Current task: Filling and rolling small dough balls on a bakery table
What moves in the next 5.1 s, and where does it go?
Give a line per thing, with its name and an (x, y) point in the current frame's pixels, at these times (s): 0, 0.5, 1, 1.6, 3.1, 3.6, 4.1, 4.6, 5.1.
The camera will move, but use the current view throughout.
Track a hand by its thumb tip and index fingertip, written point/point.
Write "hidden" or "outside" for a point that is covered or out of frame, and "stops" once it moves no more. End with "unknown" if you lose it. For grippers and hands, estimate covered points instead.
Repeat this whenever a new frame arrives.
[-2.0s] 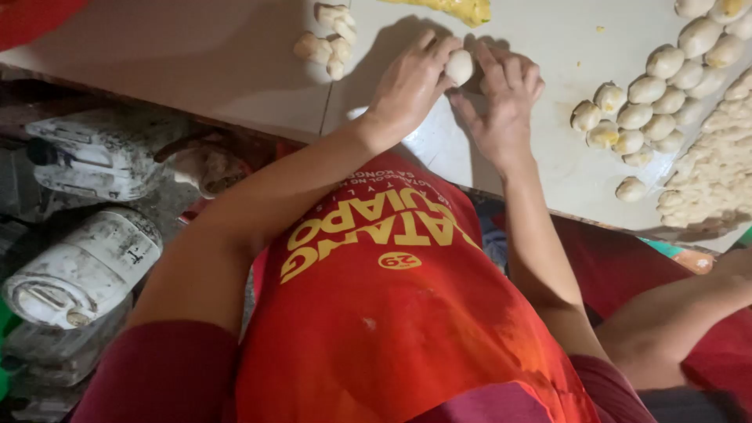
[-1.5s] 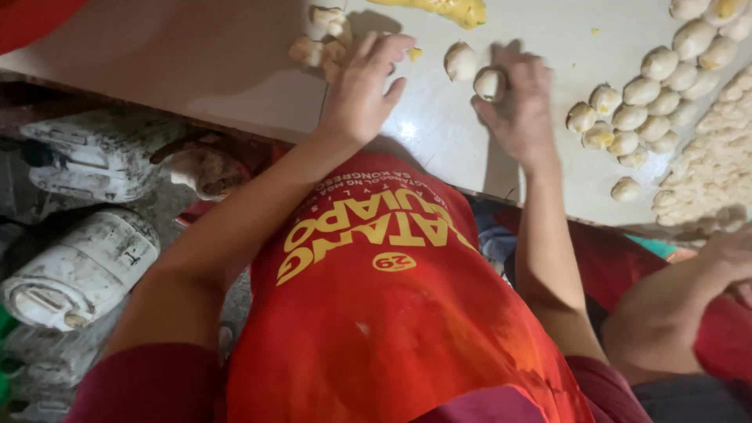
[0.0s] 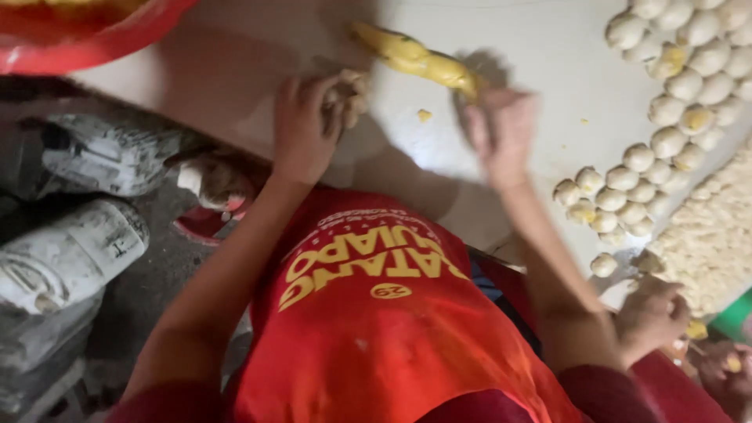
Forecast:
yellow filling log: (416, 58) (416, 58) (416, 58) (416, 58) (416, 58) (416, 58) (440, 93) (409, 78) (409, 78)
white dough piece: hidden hidden (439, 154) (419, 169) stops
white dough piece: hidden hidden (392, 122) (360, 146) (367, 138) stops
yellow filling ball: hidden hidden hidden hidden hidden hidden hidden (507, 114) (503, 164)
left hand: (335, 104)/(340, 77) (332, 123)/(334, 74) (367, 130)/(367, 125) (339, 164)/(339, 156) (365, 197)/(356, 142) (317, 182)/(296, 144) (344, 173)/(339, 139) (525, 59)/(538, 58) (488, 87)/(524, 90)
right hand: (476, 103)/(470, 108) (352, 113)/(342, 120) (421, 164)/(426, 166) (445, 132)/(440, 127) unknown

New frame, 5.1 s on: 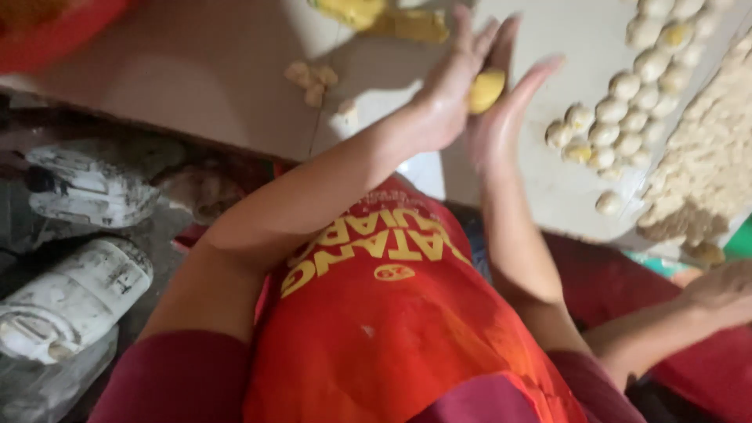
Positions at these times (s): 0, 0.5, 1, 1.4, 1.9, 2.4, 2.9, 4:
white dough piece: (405, 136) (405, 136) (405, 136) (407, 147) (416, 149) (436, 128) (426, 121) (461, 94)
yellow filling ball: (485, 90) (436, 147) (404, 148) (403, 144) (420, 150) (437, 122) (431, 125) hidden
left hand: (456, 8)/(494, 19) (391, 94)/(403, 67) (398, 159)/(408, 138) (404, 153)/(405, 124) (413, 153)/(415, 138) (430, 115)/(433, 114) (426, 119)/(429, 120) (455, 95)/(464, 82)
right hand: (532, 102)/(502, 25) (427, 152)/(431, 129) (414, 131)/(418, 112) (409, 148)/(406, 151) (411, 168)/(423, 129) (432, 154)/(440, 92) (426, 139)/(437, 110) (457, 118)/(489, 74)

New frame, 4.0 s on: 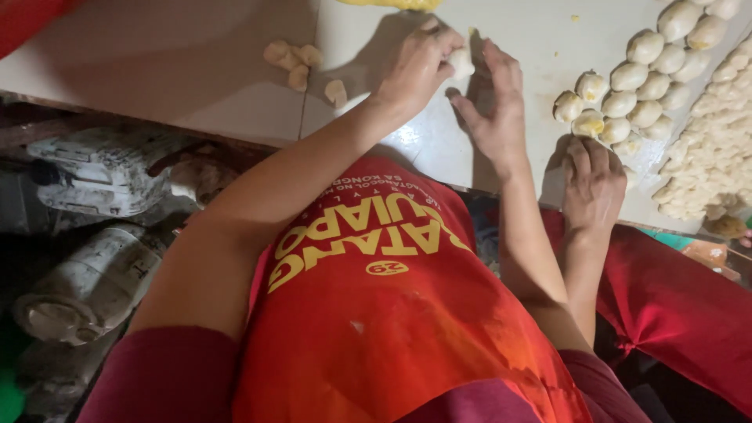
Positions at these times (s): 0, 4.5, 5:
yellow filling log: (394, 2) hidden outside
left hand: (450, 67)/(460, 52) (321, 125)/(241, 64) (371, 54)/outside

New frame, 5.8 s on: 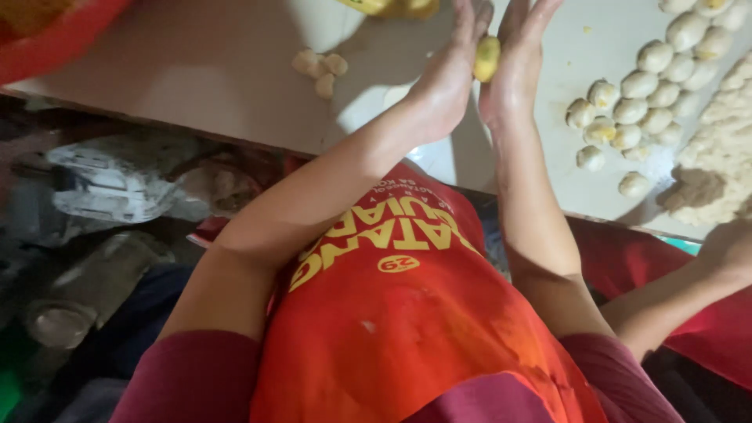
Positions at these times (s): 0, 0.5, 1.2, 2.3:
white dough piece: (399, 99) (399, 99) (392, 125) (417, 101)
yellow filling ball: (486, 58) (392, 115) hidden (418, 102)
left hand: outside (375, 100)/(385, 73) (398, 129)/(392, 115) (406, 111)/(407, 89)
right hand: (523, 32)/outside (393, 128)/(401, 91) (399, 164)/(393, 139) (413, 119)/(438, 93)

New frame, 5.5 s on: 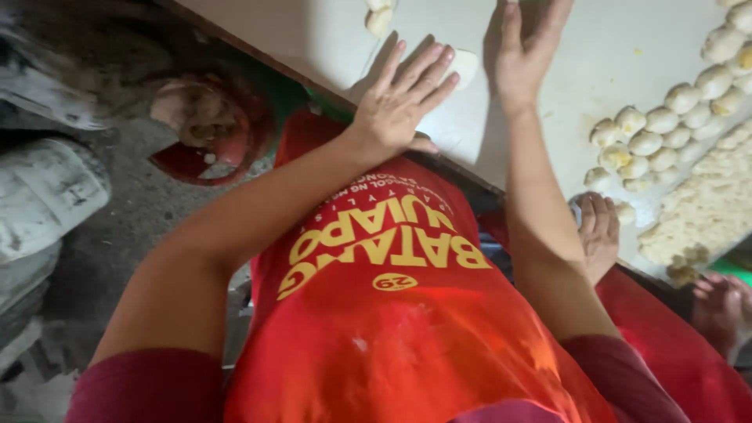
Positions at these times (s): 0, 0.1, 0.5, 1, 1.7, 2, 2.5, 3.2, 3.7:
white dough piece: (462, 68) (465, 66) (459, 71) (459, 71) (459, 71) (459, 71) (465, 84) (475, 105) (470, 81)
yellow filling ball: hidden hidden hidden outside (565, 33) (515, 70) (462, 67) (487, 110) (480, 82)
left hand: (438, 154)/(461, 70) (439, 152)/(468, 74) (437, 92)/(444, 44) outside outside outside (451, 82)/(466, 53) (474, 119)/(479, 104) (480, 74)/(471, 78)
right hand: outside outside outside outside outside (510, 78)/(518, 65) (478, 54)/(479, 51) (458, 130)/(528, 77) (474, 93)/(484, 78)

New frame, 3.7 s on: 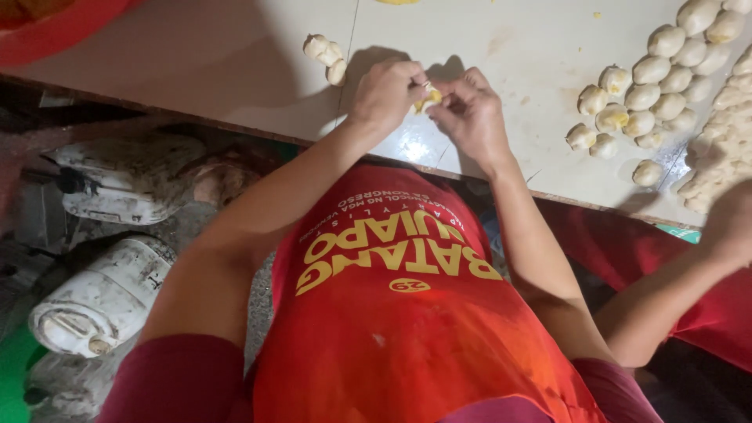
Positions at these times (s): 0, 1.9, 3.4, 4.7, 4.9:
yellow filling log: outside outside hidden (367, 1) outside
white dough piece: hidden (324, 48) (418, 104) stops
left hand: (430, 90)/(423, 96) (332, 72)/(339, 49) (408, 163)/(375, 90) (372, 145)/(324, 78) (390, 28)/outside
right hand: (428, 108)/(431, 94) outside unknown

